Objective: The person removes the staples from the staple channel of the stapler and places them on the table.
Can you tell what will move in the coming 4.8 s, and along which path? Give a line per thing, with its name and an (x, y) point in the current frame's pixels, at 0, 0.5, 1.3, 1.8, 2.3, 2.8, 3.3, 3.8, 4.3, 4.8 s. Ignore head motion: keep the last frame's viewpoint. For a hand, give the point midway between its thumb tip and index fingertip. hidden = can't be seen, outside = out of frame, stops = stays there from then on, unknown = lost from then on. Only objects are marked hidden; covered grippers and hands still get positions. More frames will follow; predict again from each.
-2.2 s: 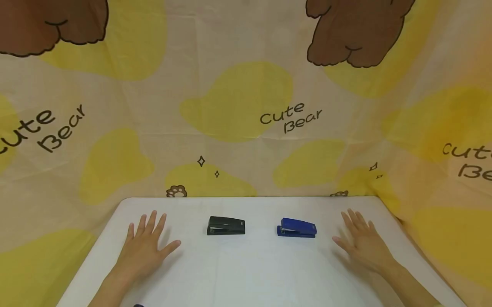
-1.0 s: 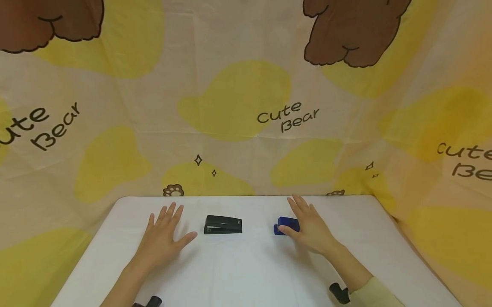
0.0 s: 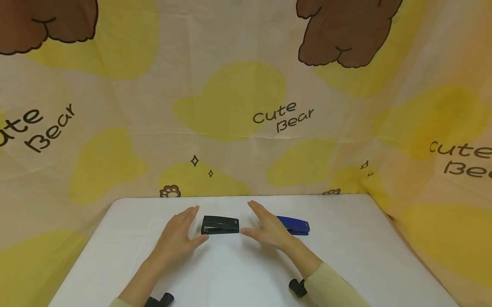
black stapler: (220, 224) (220, 224) (220, 225) (222, 228) (222, 235) (227, 241) (233, 248) (239, 257) (245, 266) (248, 274)
left hand: (200, 222) (204, 222) (205, 223) (205, 227) (206, 234) (210, 240) (217, 249) (223, 258) (228, 269) (231, 277)
right hand: (241, 216) (234, 222) (233, 227) (234, 229) (237, 236) (242, 243) (249, 251) (255, 260) (261, 271) (266, 278)

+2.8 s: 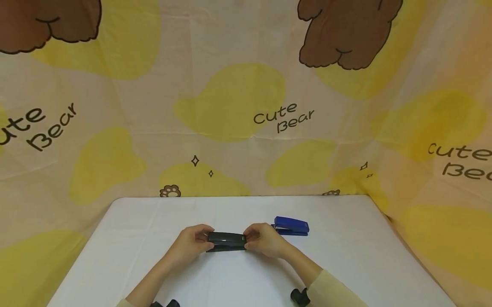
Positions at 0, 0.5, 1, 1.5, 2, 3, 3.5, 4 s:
black stapler: (227, 240) (233, 248) (239, 257) (245, 266) (248, 274) (249, 280) stops
left hand: (210, 240) (217, 249) (223, 257) (228, 268) (231, 276) (230, 283) (225, 286) (226, 288)
right hand: (241, 243) (249, 251) (255, 260) (261, 270) (265, 278) (267, 282) (253, 274) (239, 276)

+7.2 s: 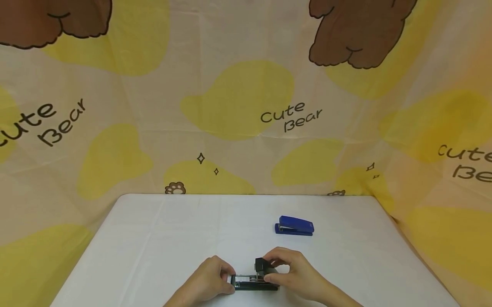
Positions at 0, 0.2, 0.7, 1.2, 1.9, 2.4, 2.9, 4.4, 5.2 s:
black stapler: (257, 278) (258, 278) (260, 279) (262, 279) (266, 279) (268, 279) (271, 279) (273, 279) (267, 280)
right hand: (259, 271) (263, 270) (272, 270) (280, 270) (290, 270) (292, 270) (299, 270) (305, 260) (272, 269)

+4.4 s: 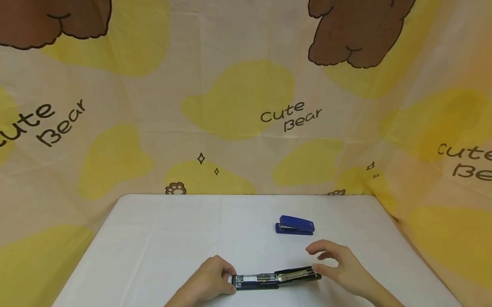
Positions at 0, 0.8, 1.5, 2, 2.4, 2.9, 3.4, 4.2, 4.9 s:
silver strip of staples: (250, 278) (250, 278) (250, 278) (246, 279) (242, 278) (243, 279) (242, 279) (241, 279) (259, 269)
right hand: (306, 259) (273, 269) (257, 285) (253, 285) (248, 285) (248, 285) (245, 283) (242, 282) (261, 273)

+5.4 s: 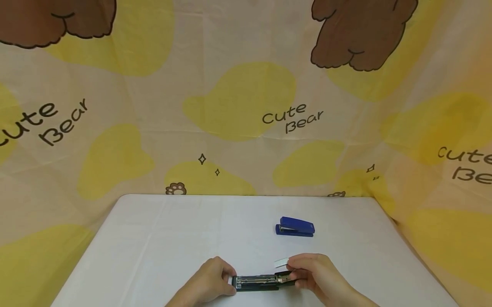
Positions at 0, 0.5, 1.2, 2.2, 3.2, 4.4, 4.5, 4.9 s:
silver strip of staples: (282, 263) (304, 257) (327, 254) (334, 273) (336, 277) stops
right hand: (284, 264) (307, 258) (331, 257) (338, 276) (344, 274) (315, 276) stops

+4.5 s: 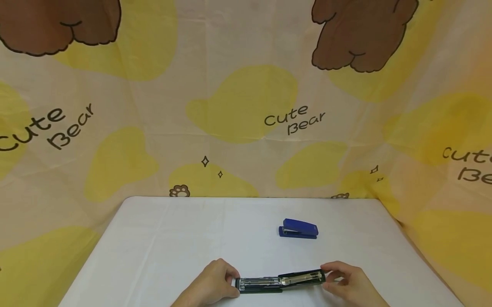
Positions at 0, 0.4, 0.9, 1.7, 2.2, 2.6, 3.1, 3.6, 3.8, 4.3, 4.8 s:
black stapler: (279, 281) (279, 282) (274, 278) (256, 266) (243, 255) (238, 248) (231, 241) (227, 236) (225, 233) (222, 229) (221, 228)
left hand: (236, 290) (236, 290) (231, 285) (213, 272) (202, 260) (198, 253) (193, 244) (188, 239) (187, 236) (185, 232) (183, 231)
right hand: (318, 278) (319, 279) (313, 276) (291, 265) (278, 256) (270, 247) (262, 238) (256, 234) (254, 232) (251, 227) (250, 225)

